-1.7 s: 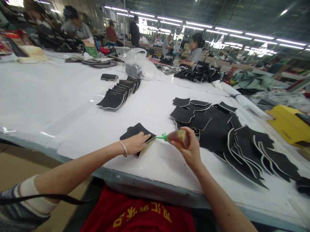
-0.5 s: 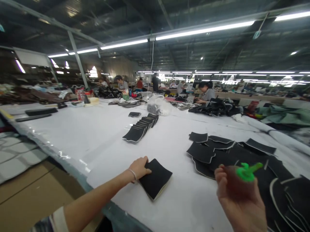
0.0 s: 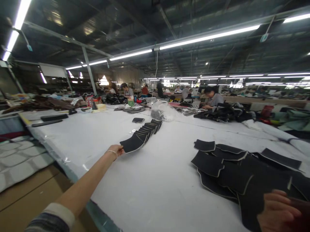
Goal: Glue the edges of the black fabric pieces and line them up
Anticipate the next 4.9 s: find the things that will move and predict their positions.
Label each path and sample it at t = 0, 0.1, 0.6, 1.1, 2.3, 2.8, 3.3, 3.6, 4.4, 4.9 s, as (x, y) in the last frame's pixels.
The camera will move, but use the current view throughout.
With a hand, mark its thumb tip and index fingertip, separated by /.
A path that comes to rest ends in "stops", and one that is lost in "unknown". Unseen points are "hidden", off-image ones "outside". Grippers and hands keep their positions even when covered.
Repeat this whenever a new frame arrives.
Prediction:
glue bottle with green nozzle: outside outside outside hidden (239, 206) (233, 203) (196, 197) (188, 193) (189, 193) (184, 202)
black fabric piece: (207, 163) (207, 163) (207, 163) (203, 159) (154, 189) (152, 182) (150, 182) (149, 181) (149, 182) (149, 184)
left hand: (125, 144)/(125, 145) (123, 140)/(123, 142) (155, 151)/(151, 147) (189, 156)/(193, 158) (153, 211)/(154, 205) (156, 196)/(155, 195) (161, 192)/(165, 188) (159, 192)/(165, 188) (159, 195)/(165, 186) (159, 195)/(165, 185)

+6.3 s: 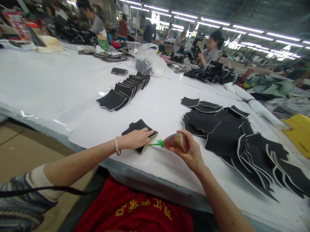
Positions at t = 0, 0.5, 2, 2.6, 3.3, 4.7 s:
glue bottle with green nozzle: (175, 142) (179, 135) hidden (259, 147) (280, 156) (207, 140)
black fabric piece: (140, 132) (139, 131) (112, 102) (108, 100) stops
black fabric piece: (190, 102) (190, 102) (190, 102) (190, 102) hidden (148, 130)
left hand: (149, 138)/(154, 132) (149, 138)/(154, 133) (116, 109)/(101, 98) (124, 103)/(113, 97) unknown
right hand: (170, 146)/(177, 132) (173, 140)/(182, 127) unknown

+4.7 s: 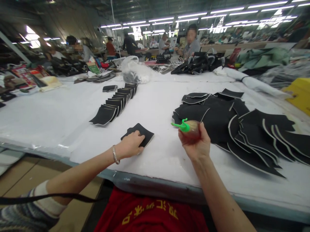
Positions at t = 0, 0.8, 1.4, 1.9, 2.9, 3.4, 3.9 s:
glue bottle with green nozzle: (192, 130) (184, 129) (160, 128) (164, 128) (164, 131) (161, 137) (169, 129)
black fabric piece: (139, 135) (138, 131) (133, 132) stops
left hand: (142, 147)/(143, 141) (144, 135)/(147, 133) (145, 136)/(148, 134) (145, 139)/(148, 138) (143, 140)/(147, 142) (142, 140)/(144, 143) (143, 139)/(147, 139)
right hand: (200, 121)/(192, 123) (184, 127)/(189, 121) (152, 132)/(160, 118) (157, 128)/(165, 119) (158, 134)/(164, 123) (156, 140)/(162, 129) (162, 132)/(170, 121)

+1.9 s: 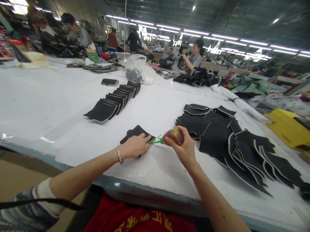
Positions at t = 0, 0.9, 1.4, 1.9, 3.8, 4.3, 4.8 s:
glue bottle with green nozzle: (173, 137) (174, 140) (170, 146) (177, 139) hidden (281, 166) (284, 165)
black fabric piece: (138, 136) (138, 136) (138, 137) (138, 137) hidden (97, 114) (97, 114)
black fabric piece: hidden hidden hidden hidden (184, 133) (184, 133) (179, 136)
left hand: (148, 145)/(150, 143) (146, 146)/(148, 147) (146, 146)/(145, 149) (146, 144)/(149, 144) unknown
right hand: (167, 136)/(175, 127) (167, 142)/(174, 132) (165, 149)/(171, 138) (171, 141)/(179, 130) unknown

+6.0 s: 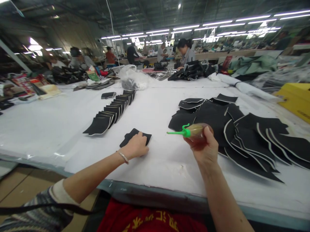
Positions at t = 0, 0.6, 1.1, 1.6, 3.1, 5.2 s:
glue bottle with green nozzle: (198, 133) (174, 132) (158, 129) (162, 131) (160, 139) (166, 137)
left hand: (144, 147)/(143, 145) (142, 140)/(145, 142) (144, 141)/(145, 145) (143, 145)/(145, 146) (141, 148)/(146, 147) (141, 147)/(146, 147)
right hand: (204, 128)/(199, 126) (171, 131)/(179, 123) (151, 134)/(157, 120) (156, 132)/(163, 122) (155, 143)/(160, 132) (162, 137)/(167, 128)

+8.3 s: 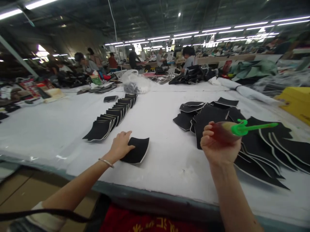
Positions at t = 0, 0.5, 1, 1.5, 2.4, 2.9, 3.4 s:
glue bottle with green nozzle: (224, 132) (202, 134) (196, 134) (166, 141) (164, 139) (162, 146) (161, 151)
black fabric piece: (136, 150) (138, 149) (137, 144) (134, 146) stops
left hand: (136, 146)/(134, 135) (147, 153)/(143, 148) (142, 149)/(143, 149) (144, 149)/(148, 145) (142, 153)/(147, 145) (142, 155)/(146, 155) (141, 155)/(145, 158)
right hand: (240, 128)/(214, 123) (211, 125)/(196, 127) (201, 129)/(195, 128) (160, 144)/(169, 131) (156, 143)/(165, 131) (155, 149)/(163, 136) (155, 155)/(162, 141)

